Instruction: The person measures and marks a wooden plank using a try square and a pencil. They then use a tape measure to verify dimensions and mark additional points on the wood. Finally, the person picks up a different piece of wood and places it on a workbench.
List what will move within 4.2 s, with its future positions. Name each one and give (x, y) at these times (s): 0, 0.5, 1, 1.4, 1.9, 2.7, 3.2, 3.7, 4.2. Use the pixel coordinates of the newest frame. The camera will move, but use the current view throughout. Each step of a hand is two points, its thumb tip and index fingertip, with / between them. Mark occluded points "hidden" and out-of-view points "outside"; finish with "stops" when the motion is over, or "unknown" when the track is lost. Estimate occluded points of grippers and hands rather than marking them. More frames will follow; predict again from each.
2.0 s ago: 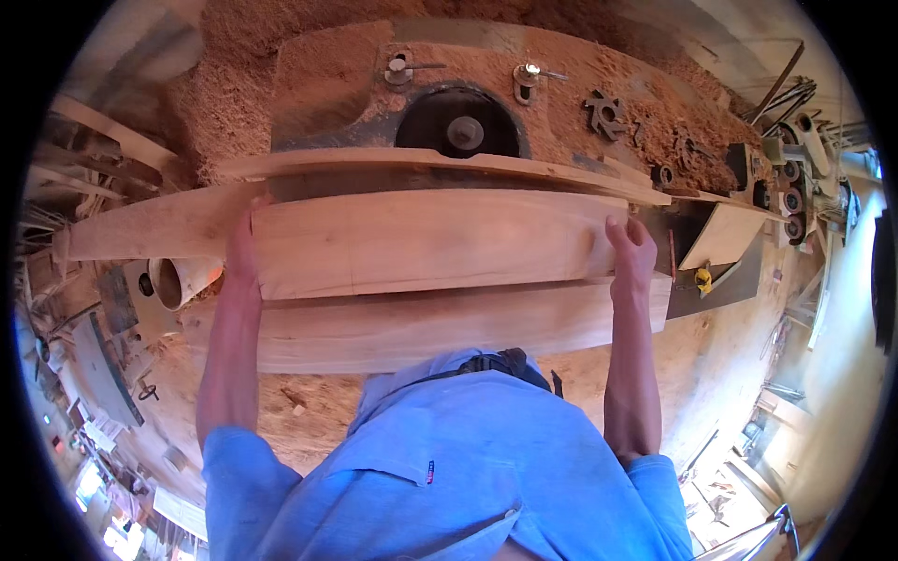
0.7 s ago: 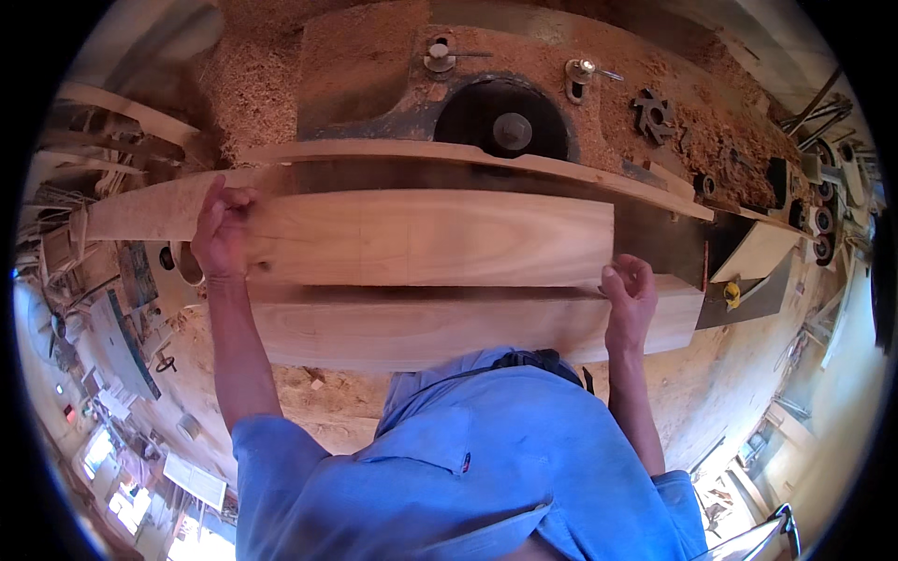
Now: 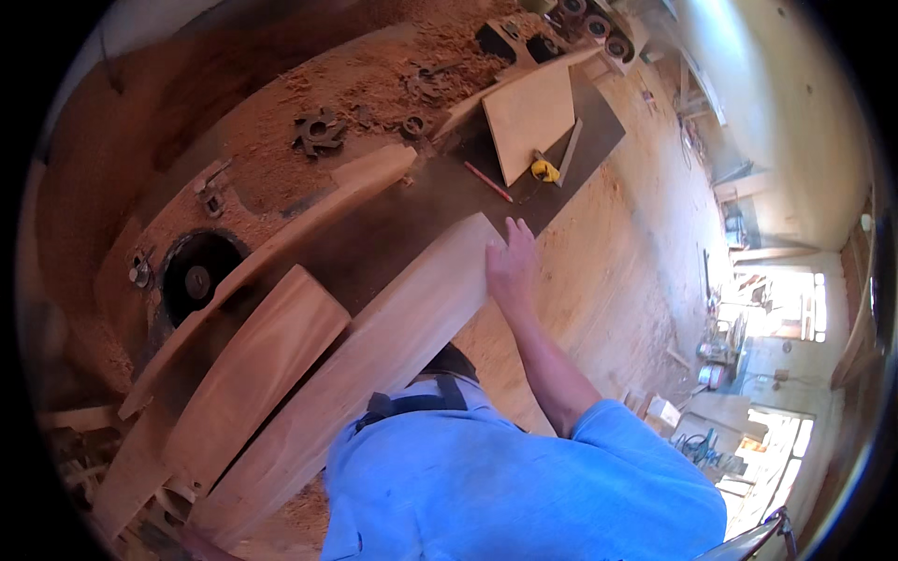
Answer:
short wide wooden plank with knot hole: (253, 372) (253, 372) (253, 372) (253, 372) (253, 372) (218, 376) (220, 370) (226, 383) (237, 379)
long narrow wooden plank: (358, 379) (345, 371) (331, 360) (322, 347) (332, 351) (307, 393) (303, 404) (299, 409) (338, 373)
left hand: (163, 503)/(160, 501) (182, 521)/(182, 516) (193, 487)/(204, 490) (215, 492)/(206, 484) (214, 488)/(208, 480) (217, 471)/(208, 465) (218, 470)/(207, 472) (223, 472)/(215, 460) (218, 474)/(210, 465)
right hand: (496, 248)/(513, 222) (510, 204)/(509, 195) (532, 150)/(530, 146) (524, 142)/(527, 137) (526, 136)/(530, 135) (293, 293)/(260, 279) (271, 292)/(251, 271) (268, 291)/(262, 280) (282, 293)/(259, 274)

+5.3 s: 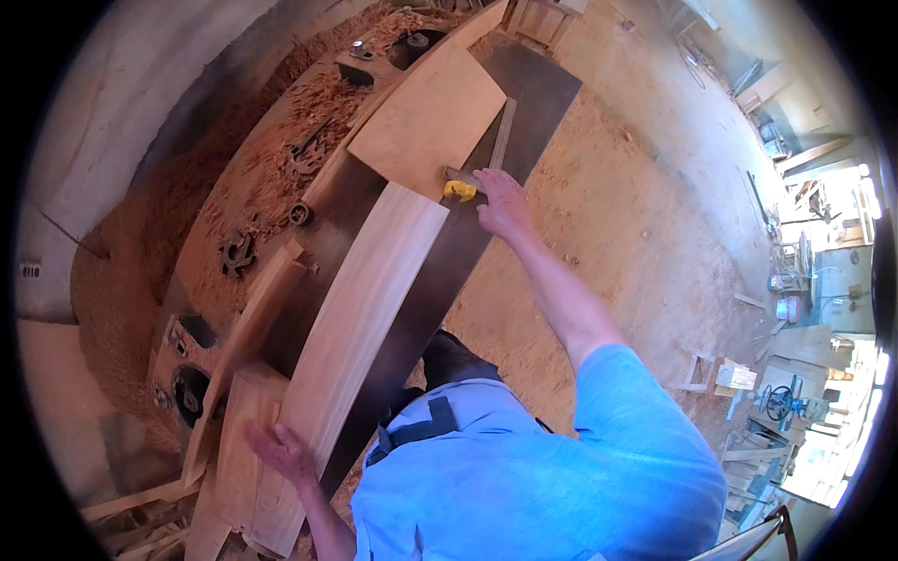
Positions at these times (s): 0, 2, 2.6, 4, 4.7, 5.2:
metal try square: (498, 147) (275, 349) (286, 332) (281, 340) (280, 420) (296, 491)
left hand: (278, 427)/(252, 420) (308, 409)/(300, 411) (302, 410)/(285, 411) (298, 414)/(285, 412) (288, 449)/(282, 438) (265, 475)/(259, 463)
right hand: (485, 204)/(479, 176) (326, 62)/(256, 28) (399, 129)/(380, 121) (393, 188)/(396, 188) (351, 246)/(307, 242) (362, 489)/(368, 483)

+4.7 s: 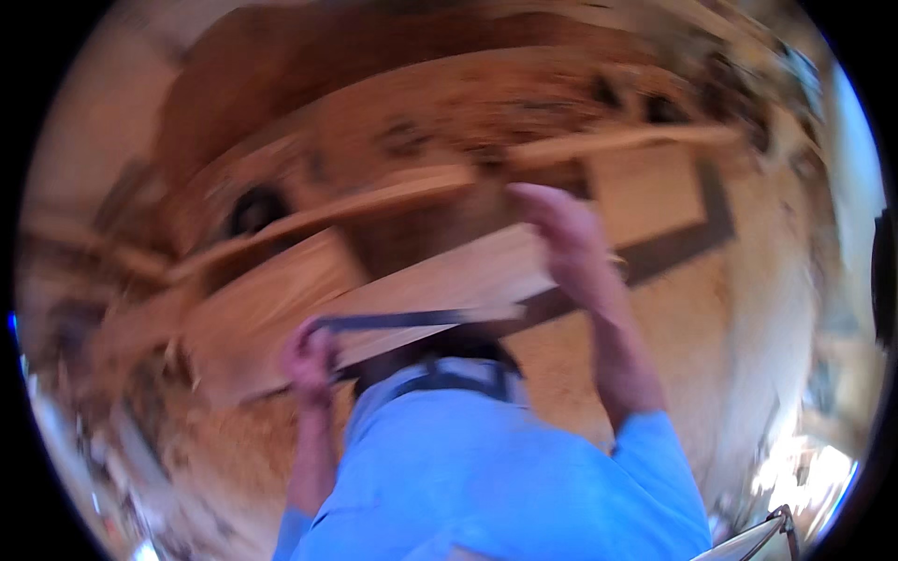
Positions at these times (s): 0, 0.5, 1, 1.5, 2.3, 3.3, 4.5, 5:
metal try square: (386, 320) (315, 369) (275, 413) (259, 428) (246, 347) (236, 353) stops
left hand: (323, 335)/(323, 320) (271, 337)/(272, 322) (202, 363)/(192, 341) (226, 395)/(216, 369) (239, 345)/(245, 346) (227, 351)/(231, 357) (233, 341)/(241, 346) (233, 353)/(241, 352)
right hand: (546, 228)/(521, 195) (368, 418)/(370, 415) (296, 470)/(303, 466) (268, 474)/(271, 473) (274, 437)/(281, 437) (254, 411)/(258, 414) (253, 402)/(261, 405) (253, 419)/(256, 413)

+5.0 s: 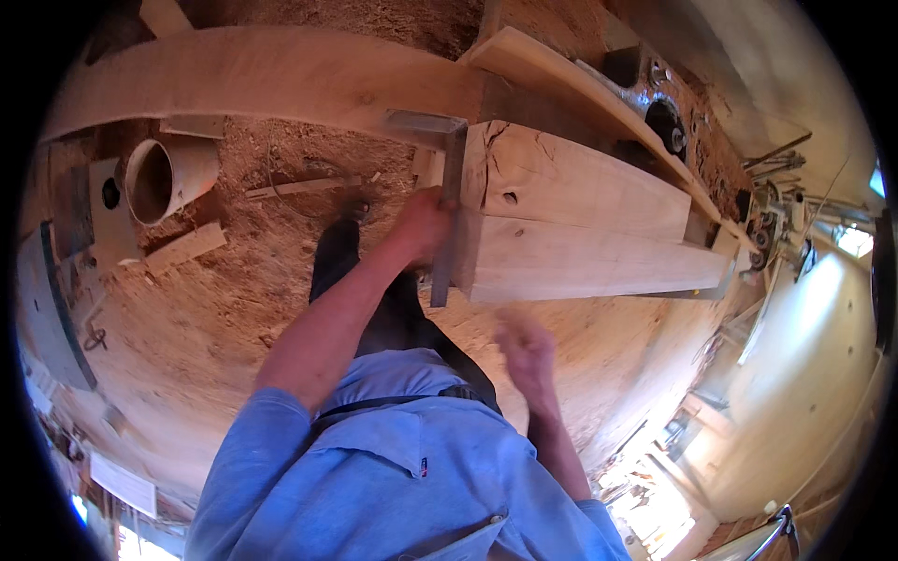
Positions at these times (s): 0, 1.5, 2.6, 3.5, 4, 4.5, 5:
long narrow wooden plank: (617, 265) (603, 257) (606, 261) (616, 296) (617, 273) (626, 273) (616, 266)
metal try square: (450, 203) (452, 200) (451, 197) (601, 284) (615, 303) (611, 289) (617, 306)
left hand: (450, 204)/(446, 205) (458, 191)/(451, 208) (453, 194)/(446, 204) (579, 322)/(566, 328) (490, 222)/(459, 177) (474, 251)/(454, 202) (427, 170)/(425, 163)
right hand: (503, 321)/(500, 312) (617, 242)/(618, 229) (616, 244)/(618, 230) (557, 349)/(543, 345) (576, 344)/(571, 339) (569, 332)/(562, 327) (573, 348)/(568, 343)

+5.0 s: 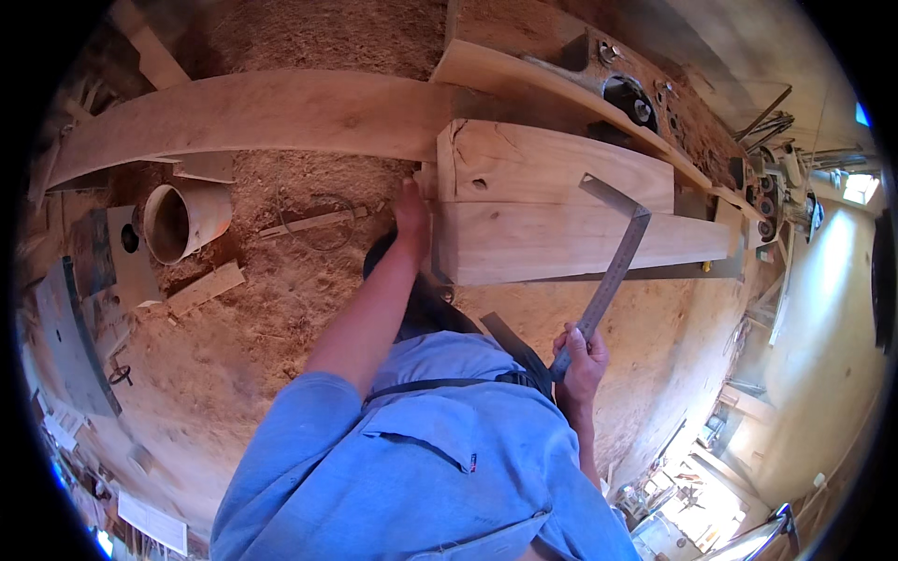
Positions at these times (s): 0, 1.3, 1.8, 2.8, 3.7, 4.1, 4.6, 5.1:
metal try square: (612, 280) (584, 253) (549, 221) (525, 191) (533, 197) (531, 193) (532, 196) (536, 198)
red pencil: hidden hidden hidden (629, 288) (613, 268) (604, 250) (594, 185) (597, 289)
left hand: (420, 186)/(419, 181) (475, 230)/(462, 195) (494, 164)/(493, 122) (513, 126)/(503, 111) (520, 132)/(508, 118) stops
right hand: (574, 329)/(569, 326) (561, 303)/(555, 298) (545, 292)/(539, 294) (648, 301)/(647, 290) (639, 262)/(596, 256) (602, 246)/(593, 235) (596, 185)/(591, 172) (594, 286)/(589, 274)

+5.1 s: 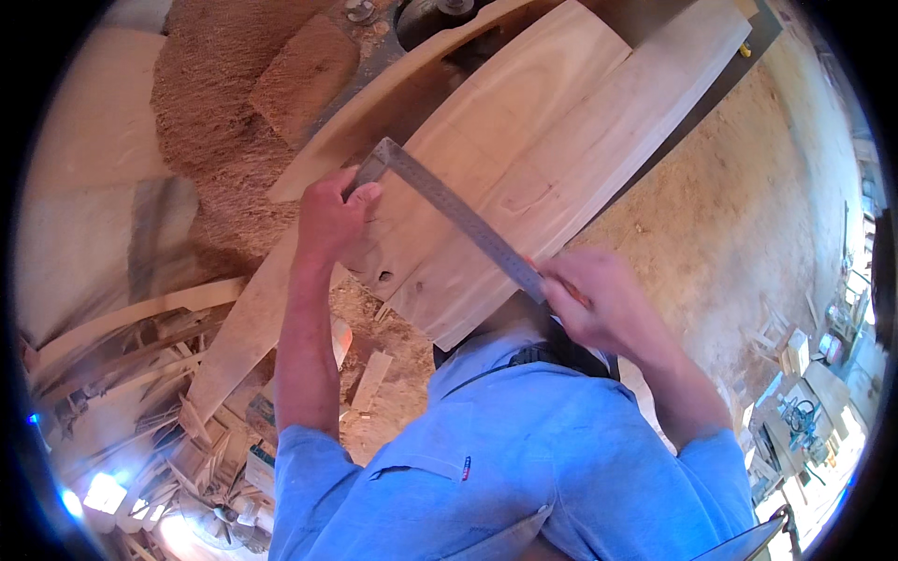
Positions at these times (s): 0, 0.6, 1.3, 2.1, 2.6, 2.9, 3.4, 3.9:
metal try square: (455, 210) (445, 209) (444, 201) (445, 213) (435, 201) (446, 213) (474, 184) (473, 181)
red pencil: (558, 280) (537, 251) (508, 239) (570, 295) (502, 230) (584, 312) (609, 296) (607, 292)
left hand: (374, 189)/(359, 184) (371, 190)/(360, 178) (371, 189)/(358, 177) (368, 190)/(359, 178) (366, 189)/(358, 176) (365, 190)/(356, 177) (394, 157)/(385, 151) (397, 155)/(389, 143)
right hand: (549, 283)/(540, 268) (538, 270)/(530, 249) (509, 251)/(497, 229) (571, 313)/(564, 294) (522, 257)/(505, 227) (593, 336)/(587, 317) (607, 316)/(606, 285) (607, 312)/(606, 282)

